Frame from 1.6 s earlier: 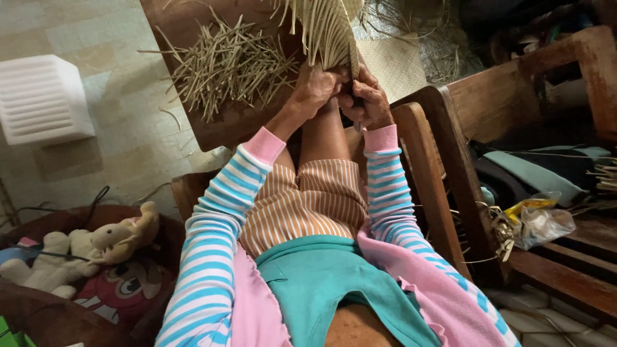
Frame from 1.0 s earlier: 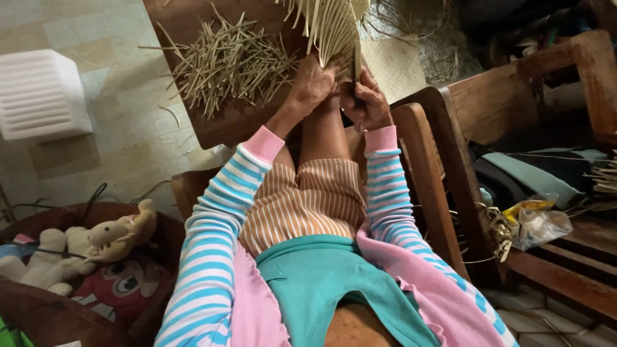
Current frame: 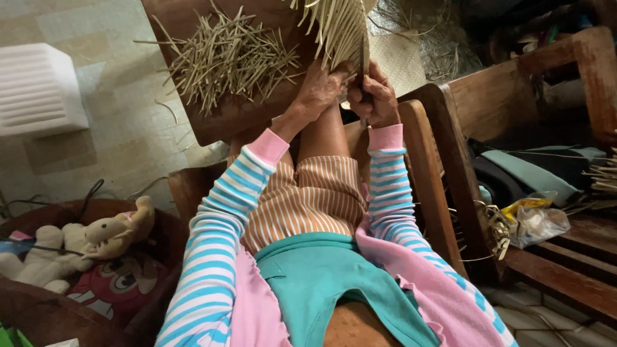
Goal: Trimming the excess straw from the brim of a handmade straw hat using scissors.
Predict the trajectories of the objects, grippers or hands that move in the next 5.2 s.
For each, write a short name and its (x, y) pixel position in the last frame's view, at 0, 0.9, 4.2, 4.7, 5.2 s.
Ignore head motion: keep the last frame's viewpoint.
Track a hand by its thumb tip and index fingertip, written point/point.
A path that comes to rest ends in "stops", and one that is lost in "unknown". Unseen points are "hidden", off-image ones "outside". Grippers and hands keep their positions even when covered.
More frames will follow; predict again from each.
woven straw hat: (343, 29) (330, 28) (346, 31) (345, 33) (338, 31)
small dark knife: (365, 71) (354, 82) (366, 84) (366, 82) (358, 94)
left hand: (349, 77)/(352, 75) (313, 73)/(341, 79) (344, 76)/(342, 60) (357, 81)/(354, 74) (337, 91)/(336, 94)
right hand: (364, 82)/(358, 64) (354, 84)/(344, 73) (366, 89)/(358, 71) (366, 91)/(360, 81) (350, 91)/(354, 91)

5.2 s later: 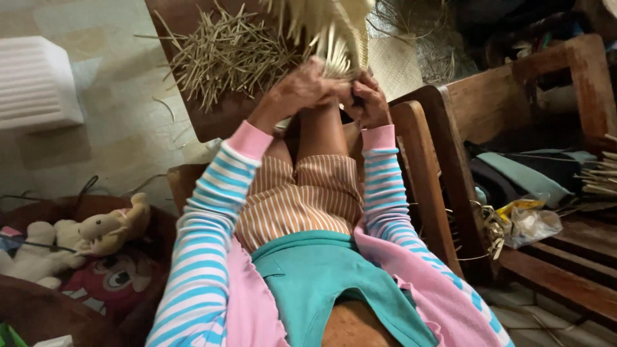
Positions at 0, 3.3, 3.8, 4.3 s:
small dark knife: (359, 91) (365, 71) stops
left hand: (337, 88)/(336, 90) (330, 35)/(339, 39) (344, 69)/(339, 62) (332, 40)/(355, 60)
right hand: (350, 87)/(355, 88) (364, 84)/(358, 61) (367, 80)/(361, 55) (368, 79)/(364, 60)

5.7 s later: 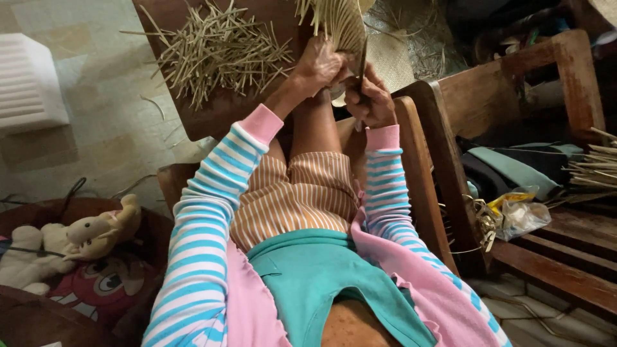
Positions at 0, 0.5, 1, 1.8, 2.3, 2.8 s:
left hand: (339, 44)/(342, 48) (345, 64)/(342, 61) (344, 74)/(345, 76) (337, 65)/(333, 77) (344, 72)/(347, 72) (354, 64)/(342, 70)
right hand: (363, 85)/(358, 64) (365, 78)/(360, 55) (364, 77)/(360, 73) (356, 75)/(349, 64) (359, 76)/(354, 57) (361, 75)/(359, 51)

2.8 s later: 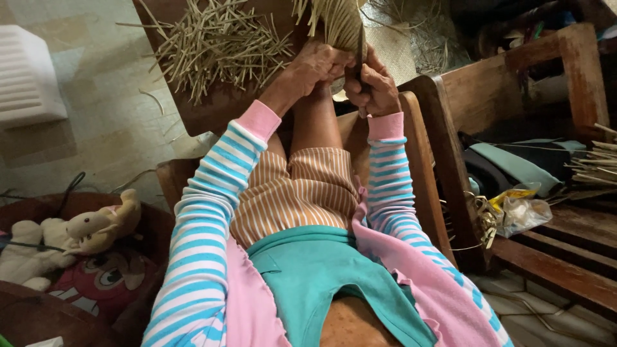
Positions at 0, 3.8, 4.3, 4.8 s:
woven straw hat: (340, 21) (350, 13) (343, 14) (341, 17)
left hand: (357, 58)/(344, 65) (345, 20)/(334, 34) (330, 24)/(331, 44) (346, 51)/(344, 50)

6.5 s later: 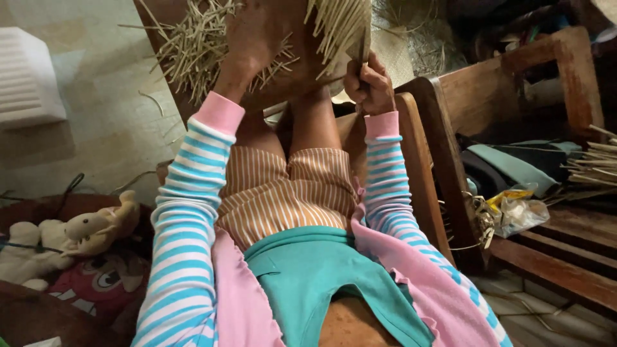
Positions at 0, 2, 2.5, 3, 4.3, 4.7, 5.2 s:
woven straw hat: (347, 23) (339, 26) (350, 22) (334, 22) (336, 30) (336, 31) (352, 28)
small dark knife: (364, 58) (360, 71) (370, 59) (361, 69) (362, 71) (361, 75) (368, 64)
left hand: (284, 25)/(282, 21) (352, 75)/(347, 83) (311, 40)/(315, 8) (315, 32)/(339, 43) (333, 67)/(335, 64) (353, 69)/(353, 80) (262, 32)/(274, 18)

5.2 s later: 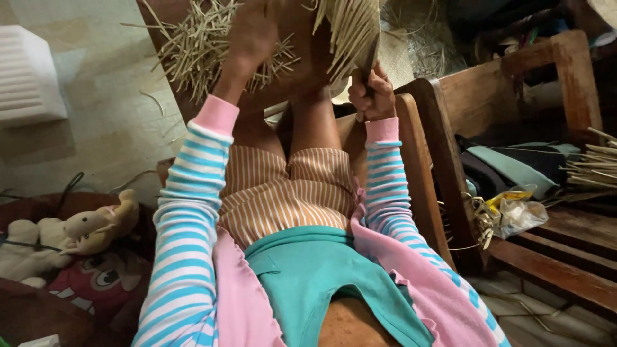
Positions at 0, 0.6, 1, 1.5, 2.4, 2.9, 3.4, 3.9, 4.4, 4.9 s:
woven straw hat: (354, 27) (351, 23) (352, 25) (350, 27) (318, 24) (319, 19) (311, 8) outside outside outside
small dark knife: (370, 64) (369, 66) (371, 59) (370, 61) (348, 76) (346, 72) (343, 70) (362, 34) (358, 33) (354, 49)
left hand: (264, 31)/(276, 17) (356, 48)/(349, 47) (360, 55)/(352, 49) (333, 34)/(350, 45) (328, 77)/(324, 85) (323, 83)/(316, 79) (326, 64)/(320, 74) (323, 41)/(322, 30) (334, 32)/(337, 18) (352, 31)/(337, 34)
right hand: (367, 78)/(364, 63) (370, 81)/(360, 62) (372, 70)/(361, 54) (374, 74)/(362, 59) (347, 78)/(336, 67) (345, 76)/(339, 70) (342, 70)/(335, 59) (364, 45)/(352, 9) (360, 50)/(355, 14) (354, 64)/(350, 36)

